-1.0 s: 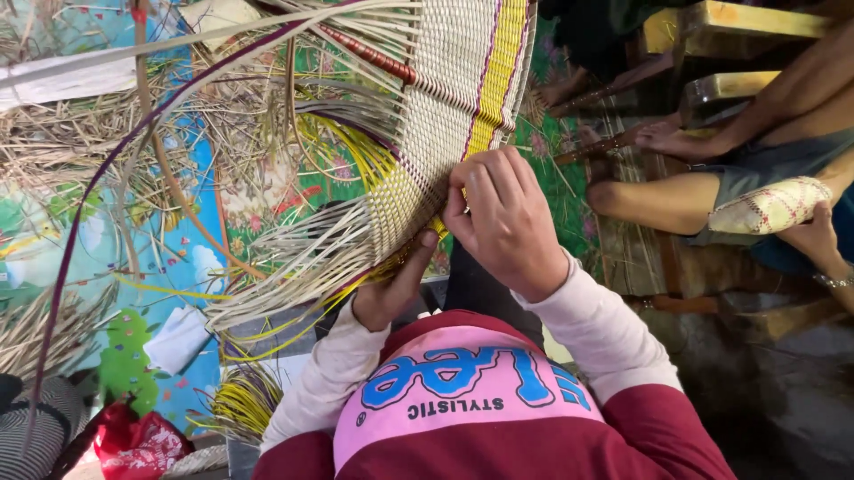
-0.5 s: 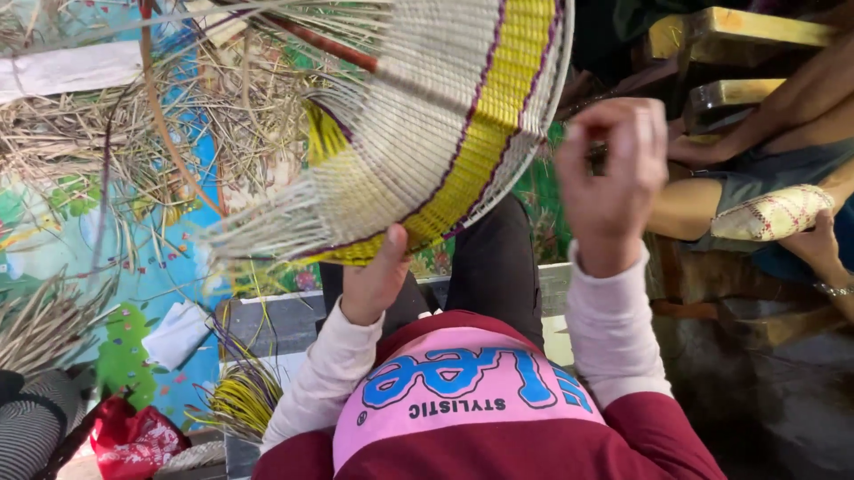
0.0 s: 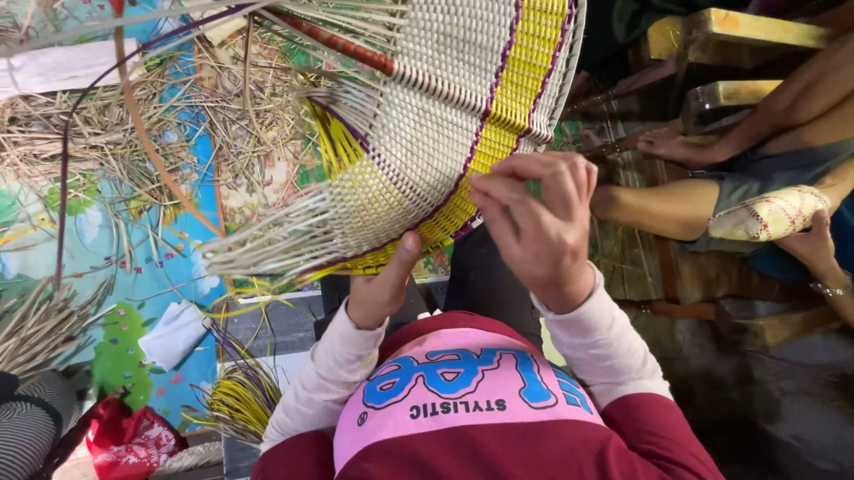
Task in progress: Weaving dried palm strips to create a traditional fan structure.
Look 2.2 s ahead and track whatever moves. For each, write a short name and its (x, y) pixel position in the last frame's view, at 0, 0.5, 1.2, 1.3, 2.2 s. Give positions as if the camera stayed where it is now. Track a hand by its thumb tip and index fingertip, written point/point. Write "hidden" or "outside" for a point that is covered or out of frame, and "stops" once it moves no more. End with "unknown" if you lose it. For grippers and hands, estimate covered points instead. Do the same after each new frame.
partly woven palm fan with yellow and purple stripes: (430, 117) (444, 125) (407, 114) (404, 119) (396, 139)
left hand: (418, 245)/(409, 207) (436, 255)/(441, 252) (388, 233)/(377, 191) (389, 235)/(375, 189) (412, 258)/(371, 217)
right hand: (471, 187)/(471, 181) (463, 181)/(462, 190) (541, 189)/(550, 186) (531, 187)/(542, 181) (532, 157)/(521, 172)

